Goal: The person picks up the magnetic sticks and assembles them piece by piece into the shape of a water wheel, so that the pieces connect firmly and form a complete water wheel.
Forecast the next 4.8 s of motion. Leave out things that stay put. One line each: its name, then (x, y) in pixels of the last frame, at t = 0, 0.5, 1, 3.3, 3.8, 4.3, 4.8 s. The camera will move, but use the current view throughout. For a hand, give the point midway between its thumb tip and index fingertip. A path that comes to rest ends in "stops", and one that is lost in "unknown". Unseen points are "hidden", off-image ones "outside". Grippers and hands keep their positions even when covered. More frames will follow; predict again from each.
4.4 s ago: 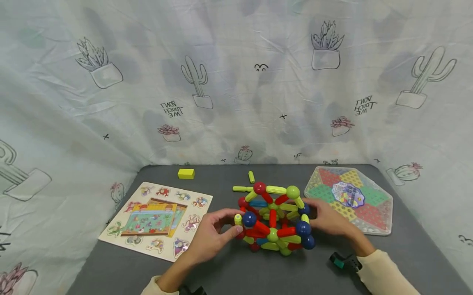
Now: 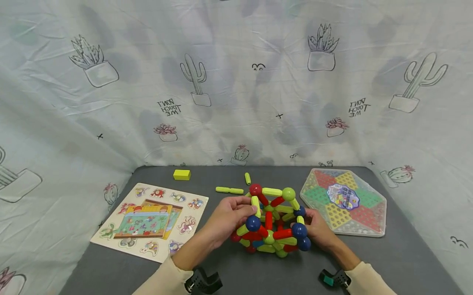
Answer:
magnetic stick-and-ball water wheel: (269, 221) (270, 222) (269, 222) hidden hidden (252, 224) (252, 224)
yellow-green magnetic stick: (256, 206) (254, 204) (237, 203) stops
yellow-green magnetic stick: (236, 191) (236, 191) (236, 191) hidden (285, 198) (287, 200) (299, 194)
right hand: (290, 224) (291, 224) (288, 223) (270, 196) (279, 199) (283, 203) (293, 191)

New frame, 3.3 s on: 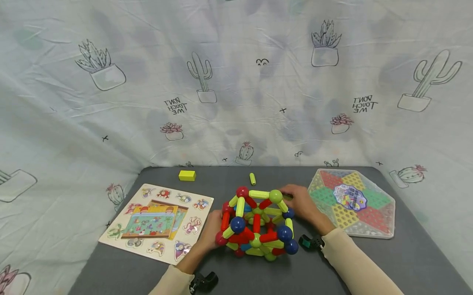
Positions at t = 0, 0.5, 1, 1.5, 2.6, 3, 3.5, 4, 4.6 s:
yellow-green magnetic stick: hidden (291, 199) (293, 201) (304, 195) (255, 224) stops
yellow-green magnetic stick: (284, 196) (284, 196) (284, 196) (284, 196) (284, 196) (284, 196) (284, 196) (289, 192) (298, 186)
right hand: (275, 196) (284, 199) (288, 204) (298, 192) (249, 229) (251, 228) (290, 188) (276, 195) (293, 185)

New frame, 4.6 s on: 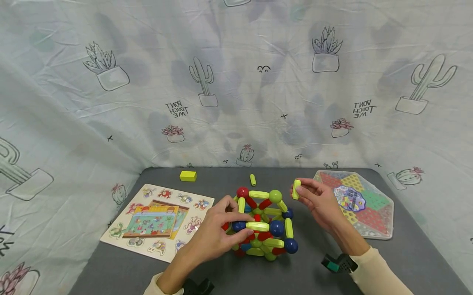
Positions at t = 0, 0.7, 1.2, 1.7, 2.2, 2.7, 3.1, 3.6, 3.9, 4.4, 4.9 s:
magnetic stick-and-ball water wheel: (259, 225) (258, 225) (258, 225) (256, 224) (244, 226) (241, 226) stops
yellow-green magnetic stick: (296, 189) (278, 211) (275, 211) (252, 214) stops
yellow-green magnetic stick: (253, 179) (253, 179) (253, 179) (253, 179) (253, 179) (253, 183) (270, 177) (270, 233) (264, 241) (262, 241) (260, 239)
left hand: (252, 229) (251, 230) (251, 230) (245, 228) (231, 231) (228, 232) (229, 232) (254, 239) (259, 238) (258, 237) (256, 234)
right hand: (293, 188) (278, 208) (274, 209) (279, 183) (259, 175) (253, 186) (267, 178) (271, 230) (263, 242) (260, 242) (256, 241)

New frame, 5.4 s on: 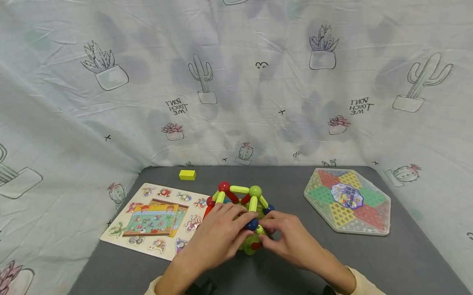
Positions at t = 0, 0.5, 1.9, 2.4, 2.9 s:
magnetic stick-and-ball water wheel: (239, 219) (237, 217) (255, 207) hidden hidden
yellow-green magnetic stick: (260, 231) (257, 231) (285, 208) stops
right hand: (256, 238) (250, 235) (279, 212) unknown

